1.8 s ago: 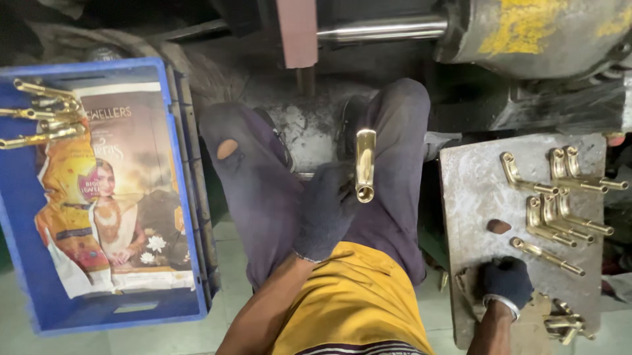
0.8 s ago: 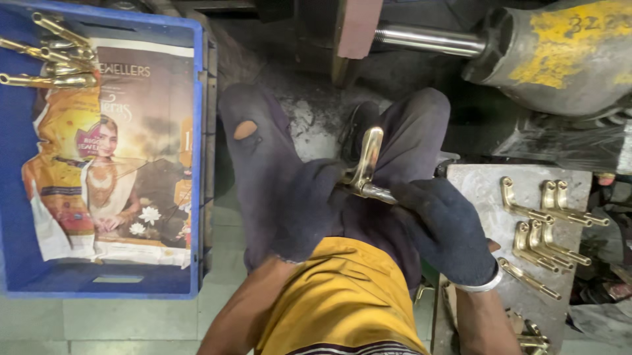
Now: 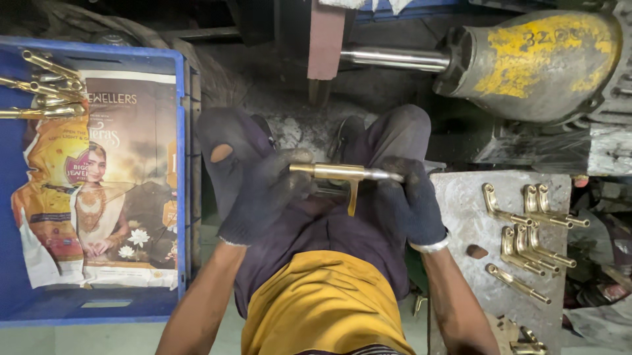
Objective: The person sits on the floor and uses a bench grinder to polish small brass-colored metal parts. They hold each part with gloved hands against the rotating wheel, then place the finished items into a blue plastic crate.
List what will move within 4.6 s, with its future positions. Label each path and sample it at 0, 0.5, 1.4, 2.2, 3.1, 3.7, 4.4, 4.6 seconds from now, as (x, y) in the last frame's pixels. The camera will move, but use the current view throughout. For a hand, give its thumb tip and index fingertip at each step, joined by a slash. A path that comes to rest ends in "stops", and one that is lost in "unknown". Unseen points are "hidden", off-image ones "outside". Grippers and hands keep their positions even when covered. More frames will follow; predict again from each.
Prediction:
brass lever handle: (342, 175) (308, 127) (314, 114) (329, 112) (327, 112) (320, 111) (309, 113) (320, 113)
short steel rod: (385, 176) (331, 125) (343, 115) (345, 117) (343, 116) (340, 115) (332, 114) (344, 115)
left hand: (304, 178)/(315, 163) (275, 130)/(282, 117) (281, 116)/(283, 113) (295, 112)/(297, 116) (291, 109)/(295, 113) (287, 104)/(292, 109) (276, 103)/(283, 112) (288, 104)/(295, 108)
right hand: (387, 182)/(388, 165) (341, 122)/(340, 128) (345, 108)/(343, 112) (352, 109)/(352, 111) (346, 113)/(348, 109) (345, 109)/(347, 113) (339, 107)/(341, 112) (348, 106)/(349, 113)

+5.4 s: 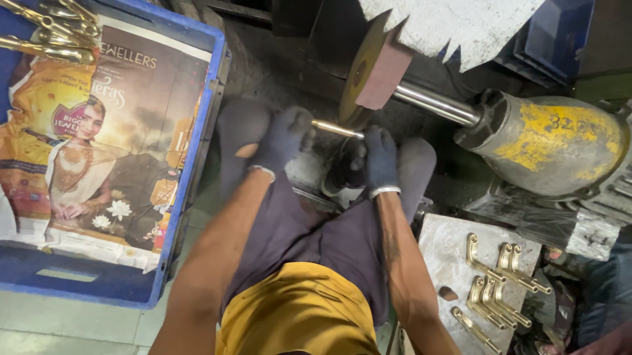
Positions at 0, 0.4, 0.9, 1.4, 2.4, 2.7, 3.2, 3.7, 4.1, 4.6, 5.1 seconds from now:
brass lever handle: (338, 129) (349, 135) (350, 136) (352, 138) (354, 137) (332, 129) (328, 127) (349, 145) (368, 217) (397, 232) (408, 239)
short steel rod: (360, 136) (373, 142) (372, 143) (372, 142) (371, 139) (351, 132) (349, 131) (369, 152) (362, 261) (381, 274) (386, 278)
left hand: (308, 117)/(311, 122) (324, 121)/(327, 128) (325, 120)/(327, 128) (325, 118)/(328, 125) (327, 110)/(325, 121) (302, 110)/(304, 119) (302, 106)/(306, 121) (324, 117)/(321, 137) (380, 177)/(385, 173) (419, 189)/(420, 189) (430, 192)/(438, 187)
right hand: (374, 129)/(368, 140) (379, 140)/(379, 138) (379, 137)/(377, 143) (377, 136)/(376, 138) (382, 130)/(375, 143) (363, 125)/(358, 135) (364, 120)/(355, 134) (384, 146)/(374, 161) (355, 277)/(366, 254) (370, 291)/(387, 269) (366, 285)/(393, 278)

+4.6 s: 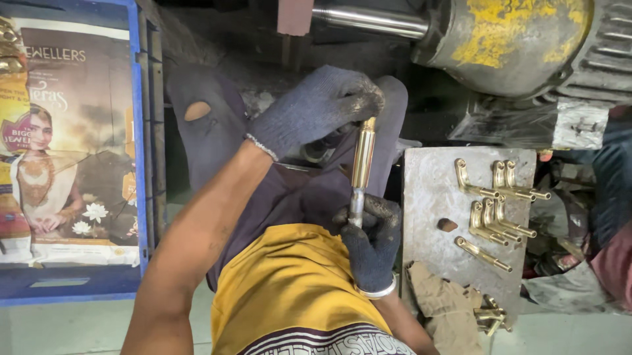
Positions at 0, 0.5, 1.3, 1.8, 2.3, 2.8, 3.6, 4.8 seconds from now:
brass lever handle: (362, 160) (370, 163) (353, 173) (321, 180) (318, 191) (316, 188) outside outside
short steel rod: (357, 208) (363, 211) (371, 200) hidden hidden hidden (284, 169) (265, 180)
left hand: (374, 104)/(378, 106) (384, 103)/(396, 98) (320, 137)/(343, 110) (326, 253)/(318, 205) (324, 282)/(329, 254) (306, 266)/(305, 238) outside outside
right hand: (348, 228)/(362, 202) (342, 223)/(368, 209) (372, 211)/(380, 195) (323, 196)/(320, 175) (316, 194)/(313, 182) (316, 191)/(310, 174) (297, 177)/(297, 156) (276, 189)/(275, 167)

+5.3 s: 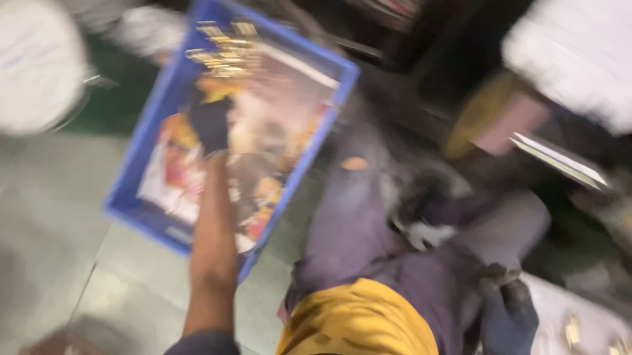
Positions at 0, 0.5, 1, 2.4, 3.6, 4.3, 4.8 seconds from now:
short steel rod: (465, 301) (512, 336) outside stops
brown lump of polishing compound: outside outside outside (458, 168) outside stops
brass lever handle: outside outside outside hidden outside (538, 259) (471, 179)
left hand: (231, 87)/(204, 71) (342, 150)/(329, 132) (481, 255)/(484, 233) (432, 167)/(436, 163) (484, 300)/(504, 282) (425, 230)/(440, 217) (415, 185)/(428, 178)
right hand: (483, 288)/(485, 281) (503, 341)/(513, 342) outside/(549, 354) (445, 173)/(440, 173) outside (463, 257)/(478, 244) (444, 199)/(461, 195)

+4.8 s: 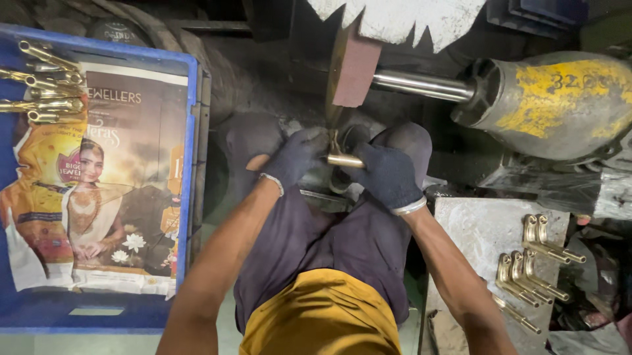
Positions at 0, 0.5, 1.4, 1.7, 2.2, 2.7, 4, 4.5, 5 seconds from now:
brass lever handle: (342, 158) (342, 144) (347, 168) (370, 226) (363, 236) (347, 211) (334, 146) (359, 234) (365, 235)
left hand: (322, 159)/(332, 147) (327, 152)/(331, 143) (327, 162)/(331, 149) (353, 238)/(363, 218) (361, 259)/(365, 247) (320, 207)/(324, 200) (316, 148)/(315, 143) (324, 247)/(347, 228) (336, 242)/(337, 214)
right hand: (346, 168)/(360, 158) (342, 150)/(354, 140) (353, 186)/(355, 169) (378, 248)/(387, 221) (389, 257)/(389, 230) (354, 194)/(352, 191) (347, 142)/(341, 141) (382, 199)/(374, 187) (396, 244)/(394, 217)

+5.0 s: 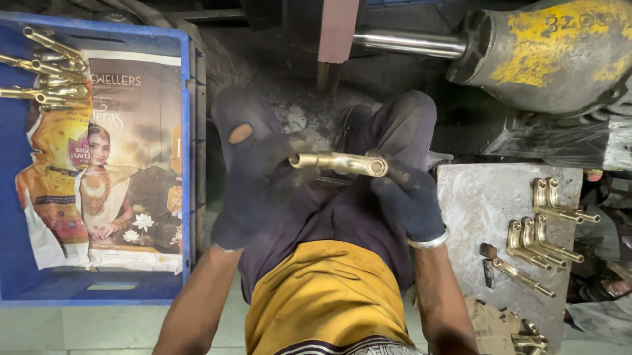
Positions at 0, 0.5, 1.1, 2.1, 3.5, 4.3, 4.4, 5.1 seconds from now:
brass lever handle: (339, 163) (333, 131) (320, 96) (315, 97) (310, 95) (336, 154) (334, 156) (307, 116)
left hand: (311, 172)/(308, 143) (314, 135)/(310, 110) (305, 85)/(303, 62) (309, 68)/(304, 54) (300, 56)/(296, 54) (329, 180)/(313, 156) (328, 182)/(315, 158) (287, 113)/(279, 105)
right hand: (378, 183)/(374, 158) (362, 149)/(359, 129) (353, 109)/(352, 100) (348, 108)/(345, 101) (343, 96)/(333, 97) (374, 165)/(364, 142) (373, 167)/(365, 144) (337, 113)/(332, 105)

